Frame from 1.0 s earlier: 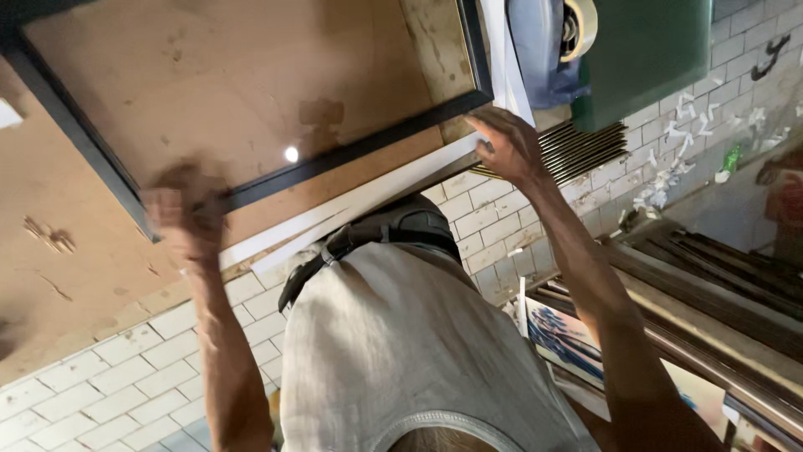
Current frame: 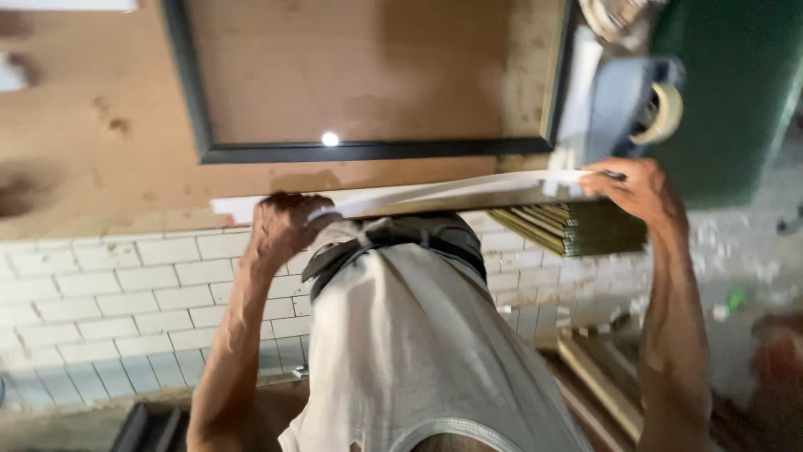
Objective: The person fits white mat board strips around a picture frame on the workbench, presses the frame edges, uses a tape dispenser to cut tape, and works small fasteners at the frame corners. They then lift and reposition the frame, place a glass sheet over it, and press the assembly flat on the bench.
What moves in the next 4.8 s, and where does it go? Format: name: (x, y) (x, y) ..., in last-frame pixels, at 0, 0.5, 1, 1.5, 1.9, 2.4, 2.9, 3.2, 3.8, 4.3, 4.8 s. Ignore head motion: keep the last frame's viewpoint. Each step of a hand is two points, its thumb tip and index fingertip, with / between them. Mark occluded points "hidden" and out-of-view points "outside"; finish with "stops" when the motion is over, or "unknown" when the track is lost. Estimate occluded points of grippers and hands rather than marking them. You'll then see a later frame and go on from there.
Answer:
long white mat board strip: (449, 188) (381, 133) (371, 135) (378, 136) stops
long white mat board strip: (395, 198) (395, 198) (395, 198) (395, 198) (395, 198) (374, 194) (361, 195) (441, 41) (436, 17) outside outside
left hand: (333, 214)/(324, 205) (244, 153)/(235, 142) (264, 158)/(235, 142) (248, 159)/(230, 146) (325, 220)/(317, 198) (323, 215)/(323, 211) (333, 197)/(329, 194) (371, 161)/(322, 108) (270, 47)/(261, 23) outside outside
right hand: (585, 179)/(583, 171) (533, 124)/(530, 119) (524, 132)/(521, 116) (541, 137)/(542, 126) (523, 194)/(522, 177) (526, 194)/(528, 186) (390, 199)/(385, 179) (467, 83)/(468, 73) (506, 41)/(510, 34) (475, 30)/(481, 19) (510, 23)/outside

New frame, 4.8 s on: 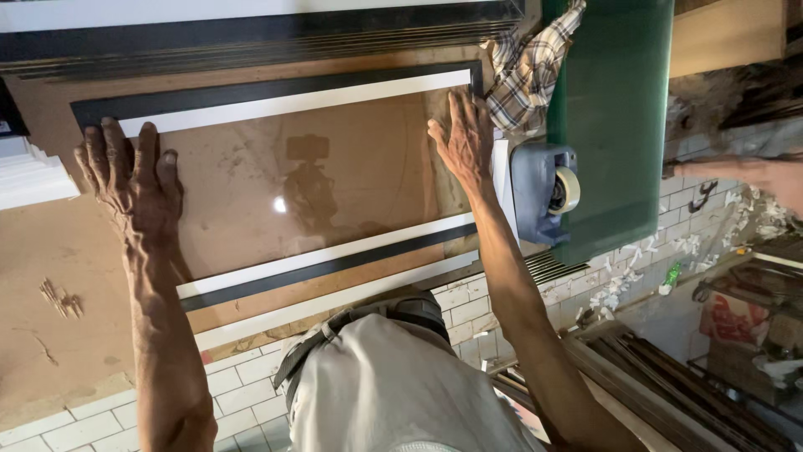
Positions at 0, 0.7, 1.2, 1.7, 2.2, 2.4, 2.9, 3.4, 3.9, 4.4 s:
short white mat board strip: hidden hidden hidden hidden (501, 187) (500, 186) (498, 188) (469, 159) (460, 143) (454, 150)
left hand: (163, 152)/(149, 129) (162, 157)/(148, 135) (166, 161)/(145, 132) (176, 151)/(144, 124) (259, 201)/(231, 167) (316, 245)/(300, 215) (362, 257)/(362, 230) (406, 236)/(410, 209) (416, 207)/(418, 179) (455, 149)/(446, 111)
right hand: (431, 122)/(454, 89) (434, 117)/(455, 75) (437, 120)/(458, 86) (450, 116)/(472, 80) (510, 201)/(520, 180) (497, 235)/(504, 222) (483, 247)/(491, 243) (476, 229)/(475, 217) (471, 207)/(469, 192) (530, 225)/(535, 207)

